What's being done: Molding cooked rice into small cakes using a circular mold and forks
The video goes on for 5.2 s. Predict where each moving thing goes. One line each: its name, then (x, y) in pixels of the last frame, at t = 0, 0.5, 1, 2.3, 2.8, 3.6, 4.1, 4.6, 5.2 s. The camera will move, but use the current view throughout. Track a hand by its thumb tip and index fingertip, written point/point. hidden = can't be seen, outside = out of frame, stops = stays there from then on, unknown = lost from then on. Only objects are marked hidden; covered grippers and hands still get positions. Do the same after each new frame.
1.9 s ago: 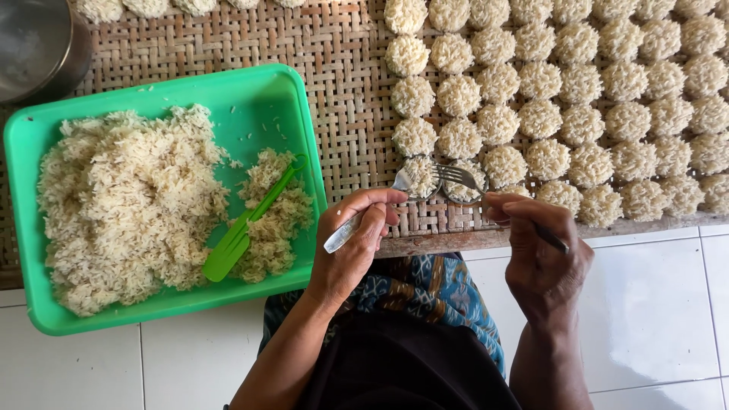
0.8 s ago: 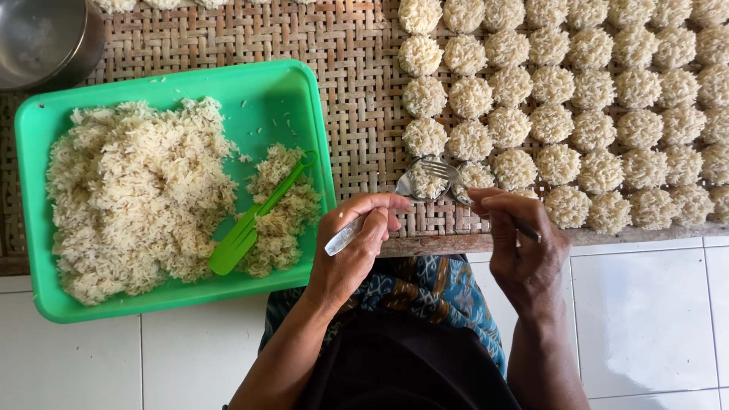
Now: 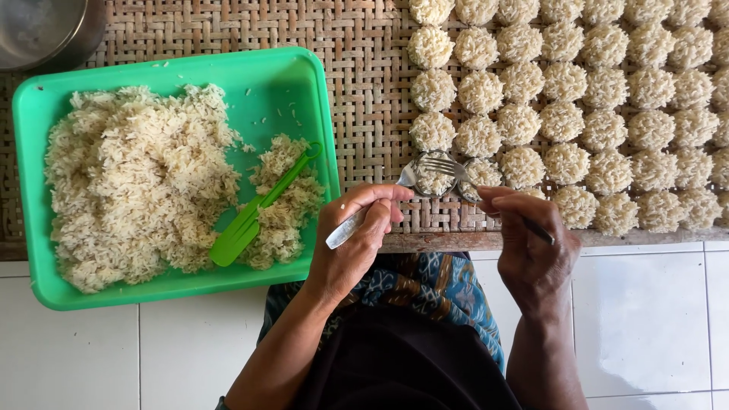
metal fork: (378, 204) (378, 208) (380, 209) (375, 206) (380, 206) (393, 209) stops
metal fork: (487, 196) (488, 203) (501, 211) (504, 210) (511, 211) (510, 203) stops
left hand: (383, 205)/(408, 197) (381, 212)/(409, 203) (389, 216)/(411, 204) (386, 210)/(405, 201) (389, 216)/(411, 204) (400, 213)/(426, 207) stops
right hand: (506, 199)/(497, 204) (505, 203)/(497, 206) (515, 217)/(516, 215) (521, 216)/(521, 214) (524, 216)/(527, 210) (532, 203)/(519, 208) (522, 205)/(512, 207) stops

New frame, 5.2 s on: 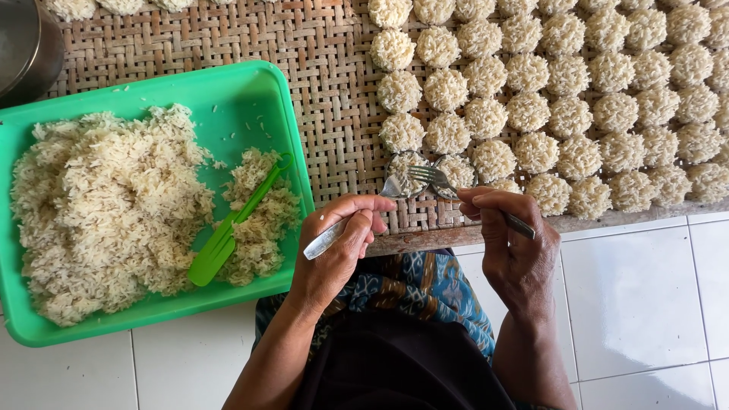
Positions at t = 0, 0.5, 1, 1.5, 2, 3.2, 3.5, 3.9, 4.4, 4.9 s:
metal fork: (362, 212) (361, 213) (362, 210) (359, 210) (358, 212) (360, 209) (359, 205) (362, 207) (369, 213) (401, 212)
metal fork: (473, 198) (471, 200) (473, 198) (468, 192) (459, 203) (452, 204) (456, 202) (480, 189) (504, 199) (527, 208)
left hand: (365, 218)/(390, 209) (366, 219)/(390, 210) (365, 215)/(390, 207) (362, 215)/(387, 209) (359, 217)/(385, 207) (361, 213)/(386, 206) (360, 211)/(385, 203) (368, 212)/(393, 202) (379, 220)/(402, 208) (408, 221)/(432, 209)
right hand: (486, 199)/(477, 204) (483, 200)/(475, 203) (485, 197)/(478, 202) (480, 195)/(470, 201) (472, 202)/(463, 207) (462, 204)/(454, 207) (469, 201)/(460, 208) (496, 193)/(487, 196) (525, 204)/(527, 201) (548, 209)/(551, 209)

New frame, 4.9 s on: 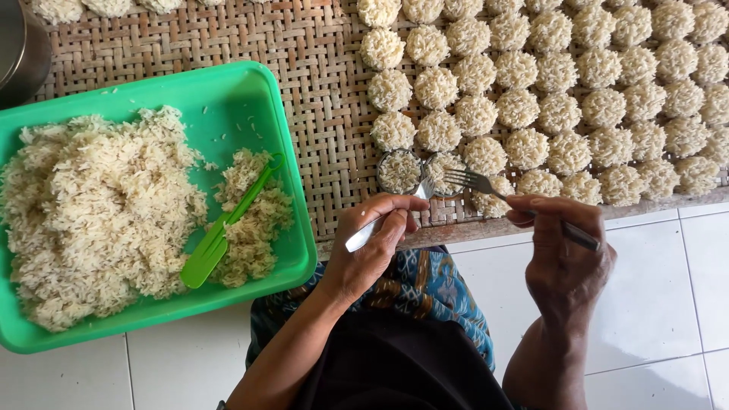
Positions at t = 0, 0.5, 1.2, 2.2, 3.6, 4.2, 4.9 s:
metal fork: (396, 210) (410, 204) (404, 194) (397, 194) (404, 199) stops
metal fork: (521, 205) (521, 193) (535, 196) (526, 184) (521, 195) (525, 192) (526, 193)
left hand: (403, 219)/(427, 207) (422, 211)/(443, 202) (414, 203)/(436, 188) (405, 201)/(425, 188) (414, 207)/(436, 197) (408, 210)/(432, 200) (413, 208)/(438, 198)
right hand: (541, 205)/(545, 205) (535, 197)/(536, 195) (547, 201)/(551, 198) (545, 178)/(547, 174) (538, 202)/(536, 201) stops

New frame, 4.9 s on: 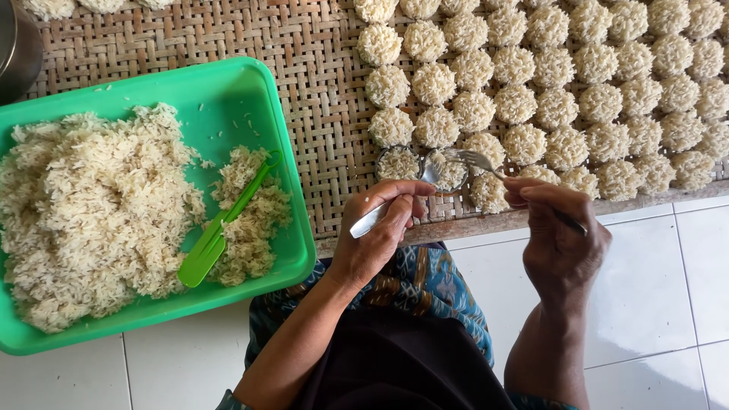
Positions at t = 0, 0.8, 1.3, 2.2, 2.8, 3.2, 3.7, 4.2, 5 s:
metal fork: (401, 195) (400, 204) (402, 206) (338, 202) (359, 201) (331, 226) (226, 257) (113, 327) (90, 313)
metal fork: (519, 188) (523, 196) (519, 203) (502, 185) (469, 188) (481, 182) (216, 247) (120, 343) (86, 337)
left hand: (408, 204)/(432, 194) (406, 213)/(429, 203) (408, 216)/(433, 208) (349, 205)/(369, 190) (364, 201)/(388, 188) (347, 222)/(354, 195) (222, 249)/(250, 246) (109, 340)/(146, 326) (86, 333)/(126, 308)
right hand: (530, 196)/(532, 191) (537, 202)/(540, 200) (534, 207)/(536, 205) (521, 192)/(526, 190) (483, 188)/(475, 191) (519, 200)/(510, 199) (261, 290)/(248, 290) (127, 198)/(96, 192) (145, 224)/(143, 207)

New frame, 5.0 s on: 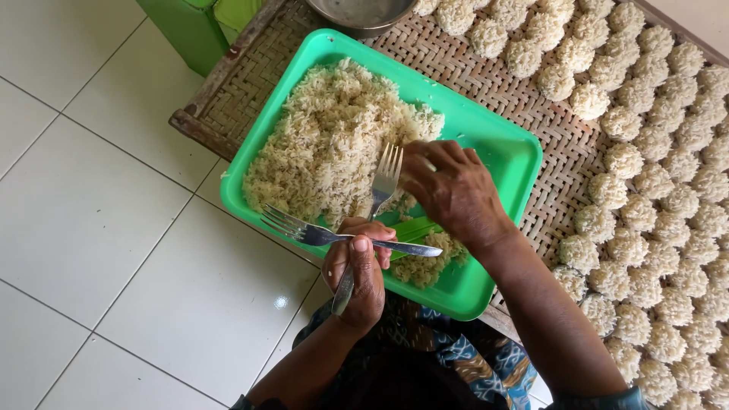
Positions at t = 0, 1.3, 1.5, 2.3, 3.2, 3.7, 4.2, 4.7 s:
metal fork: (368, 224) (420, 231) (439, 234) (439, 250) (474, 264) stops
metal fork: (350, 238) (402, 246) (414, 245) (416, 260) (441, 276) stops
small clump of cooked rice: hidden hidden hidden (589, 245) (612, 326) (625, 329) stops
left hand: (360, 237)/(391, 241) (417, 240)/(436, 243) (430, 245)/(446, 252) (433, 262)/(443, 263) (468, 280)/(481, 284) (467, 281)/(478, 286) (463, 281)/(474, 286) (462, 280)/(472, 286)
right hand: (400, 181)/(401, 166) (485, 189)/(485, 174) (480, 192)/(481, 189) (595, 257)/(602, 243) (625, 334)/(621, 324) (645, 336)/(635, 327) (640, 337)/(635, 335) (632, 336)/(634, 336)

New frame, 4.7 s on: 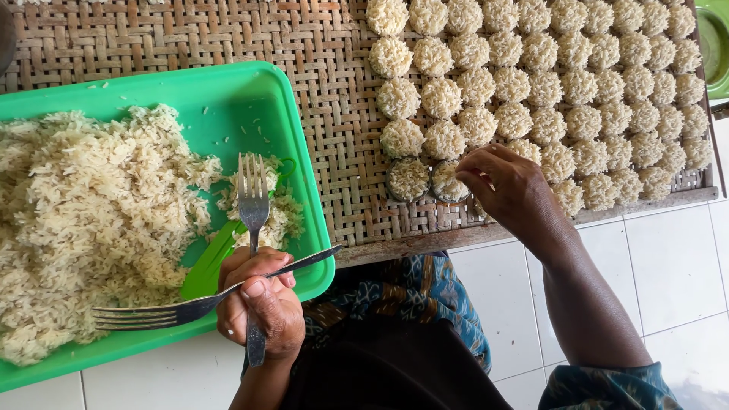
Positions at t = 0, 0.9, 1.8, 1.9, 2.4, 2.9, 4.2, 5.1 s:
metal fork: (254, 253) (256, 253) (256, 254) (256, 253) (255, 254) (249, 263) (136, 278) (143, 278)
metal fork: (223, 294) (225, 295) (228, 294) (228, 293) (226, 295) (230, 289) (113, 324) (119, 322)
small clump of cooked rice: (451, 179) (451, 179) (452, 179) (451, 179) (449, 178) (425, 184) (425, 184) hidden
left hand: (251, 276)/(277, 265) (252, 277)/(280, 264) (252, 277)/(280, 266) (254, 277)/(281, 262) (251, 277)/(279, 263) (250, 274)/(275, 260) (132, 309)/(170, 283) (141, 304)/(172, 280)
right hand: (460, 177)/(461, 175) (459, 176)/(463, 176) (459, 179)/(463, 178) (459, 179)/(463, 180) (465, 169)/(459, 170) (442, 178)/(454, 177) (160, 177)/(146, 156) (411, 165)/(397, 165)

